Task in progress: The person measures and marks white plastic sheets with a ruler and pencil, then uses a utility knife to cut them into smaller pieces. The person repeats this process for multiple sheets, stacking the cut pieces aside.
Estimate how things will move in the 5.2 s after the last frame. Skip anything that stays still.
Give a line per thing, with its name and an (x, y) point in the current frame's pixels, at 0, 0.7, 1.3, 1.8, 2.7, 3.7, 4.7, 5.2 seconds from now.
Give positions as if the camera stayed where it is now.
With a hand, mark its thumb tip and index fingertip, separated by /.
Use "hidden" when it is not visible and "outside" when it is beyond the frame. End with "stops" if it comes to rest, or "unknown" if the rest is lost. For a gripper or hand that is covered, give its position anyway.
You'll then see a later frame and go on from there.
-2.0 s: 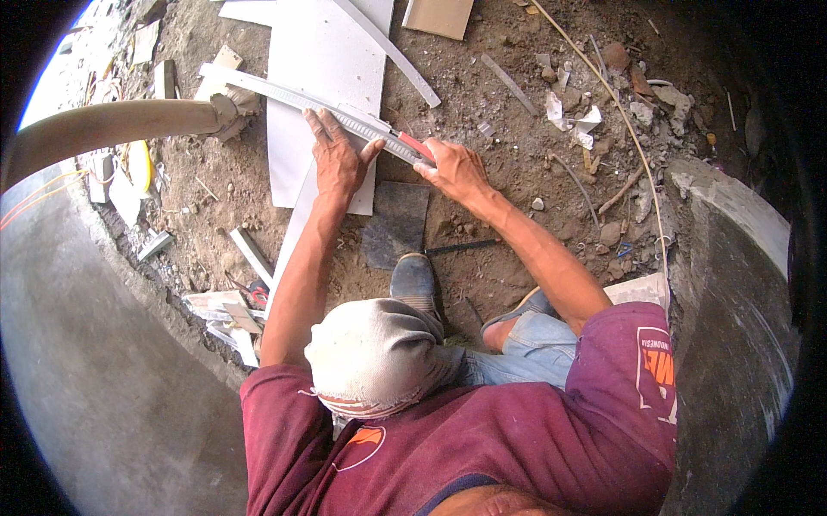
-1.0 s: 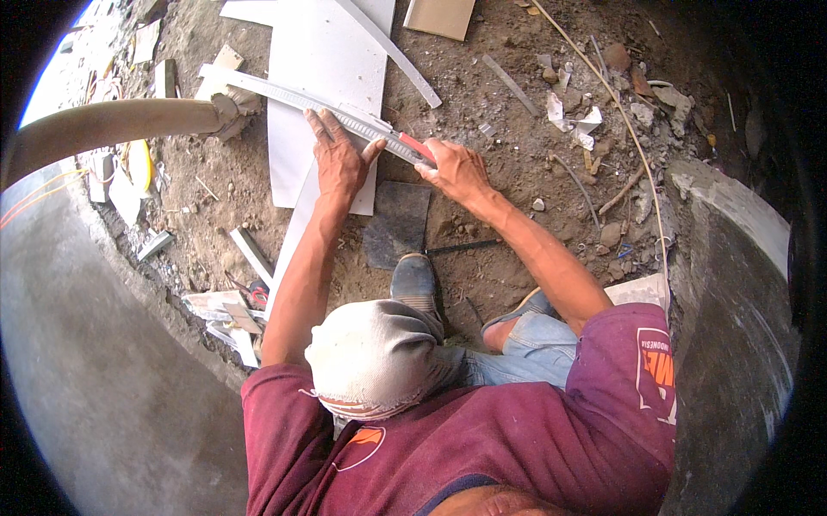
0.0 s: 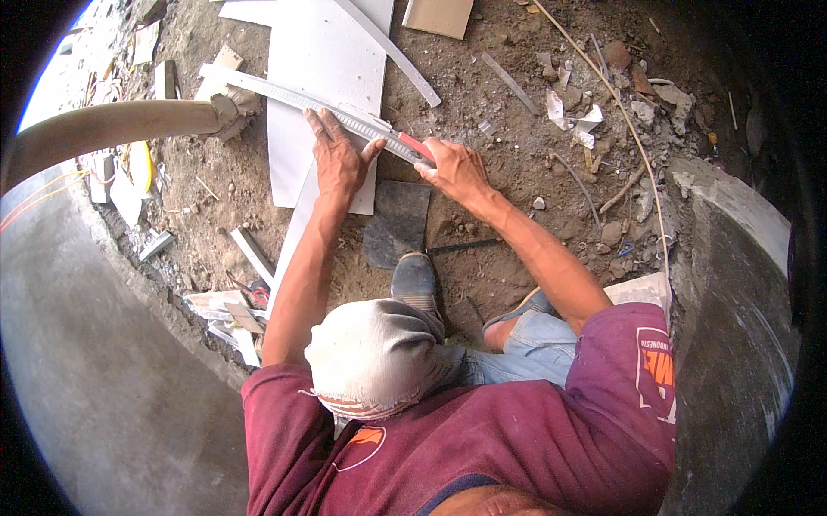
red utility knife: (411, 142) (411, 143) (382, 120) (365, 118) (370, 119) (367, 117) (371, 119) (536, 175)
long metal straightedge: (366, 128) (360, 127) (356, 127) (345, 126) (342, 125) (341, 125) (347, 127) (381, 147)
long white sheet strip: (297, 226) (296, 227) (294, 228) (293, 229) (288, 243) (287, 246) (288, 242) (297, 220)
right hand: (419, 167)/(430, 151) (419, 168)/(429, 150) (384, 141)/(394, 119) (374, 132)/(380, 123) (372, 134)/(381, 120) (370, 133)/(380, 118) (378, 136)/(389, 125) (458, 162)/(472, 127)

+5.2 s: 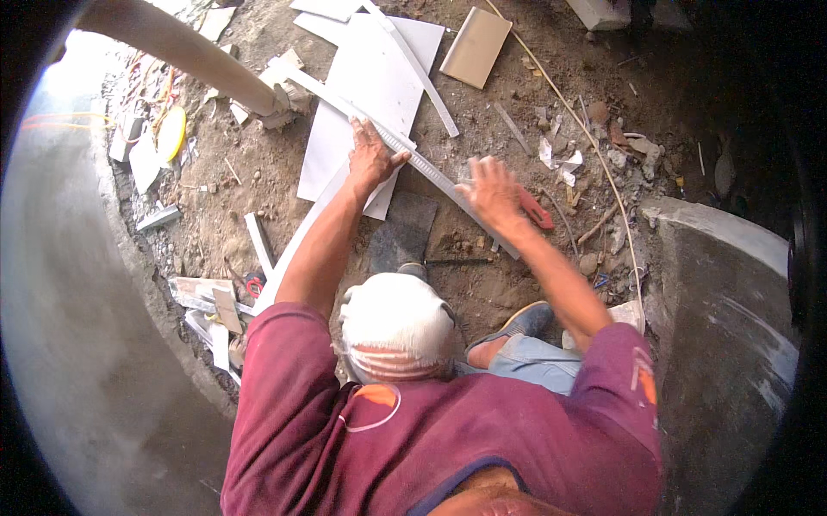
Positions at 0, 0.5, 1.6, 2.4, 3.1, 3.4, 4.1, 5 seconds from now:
red utility knife: (532, 208) (532, 208) hidden (493, 185) (451, 168) (447, 165) (444, 193) (486, 242)
long metal straightedge: (411, 155) (548, 93) (578, 154) stops
long white sheet strip: (314, 217) (315, 230) (364, 261) (308, 185) (320, 176) (319, 177) (323, 179) (366, 175)
left hand: (407, 154)/(362, 121) (392, 185)/(365, 139) (412, 209)/(391, 197) (391, 160)/(386, 146) (414, 165)/(407, 147) (416, 167)/(411, 147) (413, 170)/(412, 156) (433, 122)/(410, 88)
right hand: (463, 189)/(478, 161) (561, 175)/(573, 158) (443, 150)/(446, 177) (490, 205)/(500, 188) (450, 175)/(452, 168) (446, 170)/(450, 169) (443, 193)/(448, 189) (469, 142)/(477, 105)

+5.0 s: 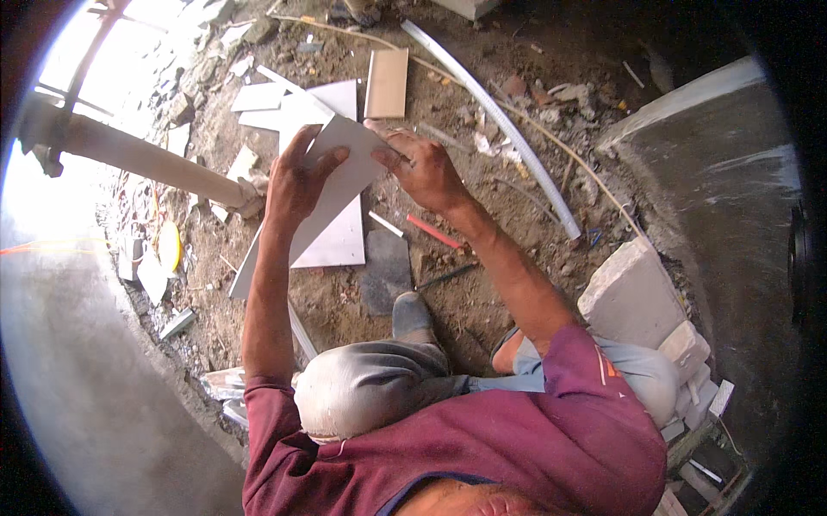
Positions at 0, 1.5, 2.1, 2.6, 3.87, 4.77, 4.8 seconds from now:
red utility knife: (433, 232) (370, 206) (373, 203) (392, 217) (425, 212) stops
long white sheet strip: (310, 213) (279, 257) (280, 259) (281, 261) (611, 261) (666, 291) (674, 296)
left hand: (344, 151)/(323, 134) (340, 203)/(328, 191) (344, 202)/(332, 191) (348, 199)/(336, 187) (683, 154)/(669, 161) (702, 166)/(695, 180) (708, 165)/(701, 180)
right hand: (376, 153)/(375, 123) (382, 220)/(381, 204) (382, 218)/(378, 203) (397, 229)/(398, 215) (691, 179)/(688, 190) (727, 160)/(718, 180) (733, 161)/(724, 182)

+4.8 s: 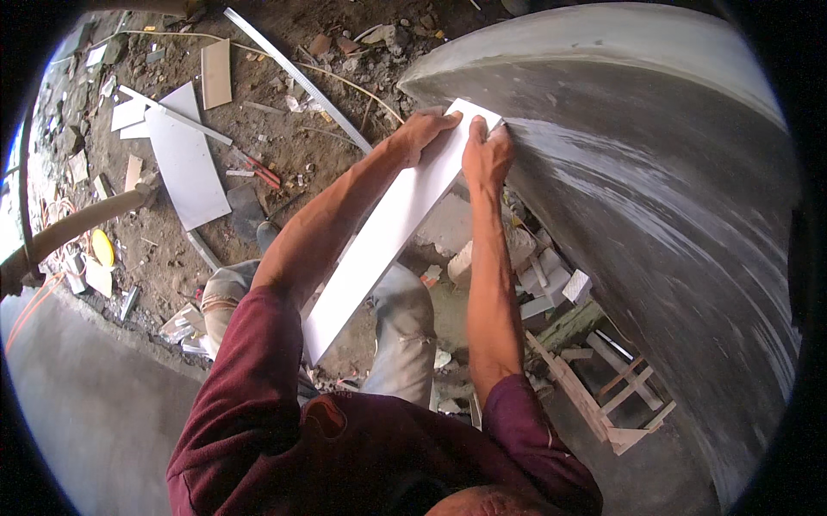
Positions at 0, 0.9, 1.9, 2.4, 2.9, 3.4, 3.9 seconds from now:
long white sheet strip: (389, 226) (485, 371) (257, 330) (240, 443) (158, 462) (180, 497) (181, 469)
left hand: (459, 111)/(457, 121) (746, 150)/(634, 80) (176, 324)/(168, 300) (42, 333)/(47, 308) (49, 408)/(45, 375) (120, 459)/(114, 440) outside/(172, 509)
right hand: (478, 113)/(478, 125) (727, 410)/(706, 297) outside/(631, 467) (636, 454)/(616, 416) (608, 456)/(531, 442) unknown

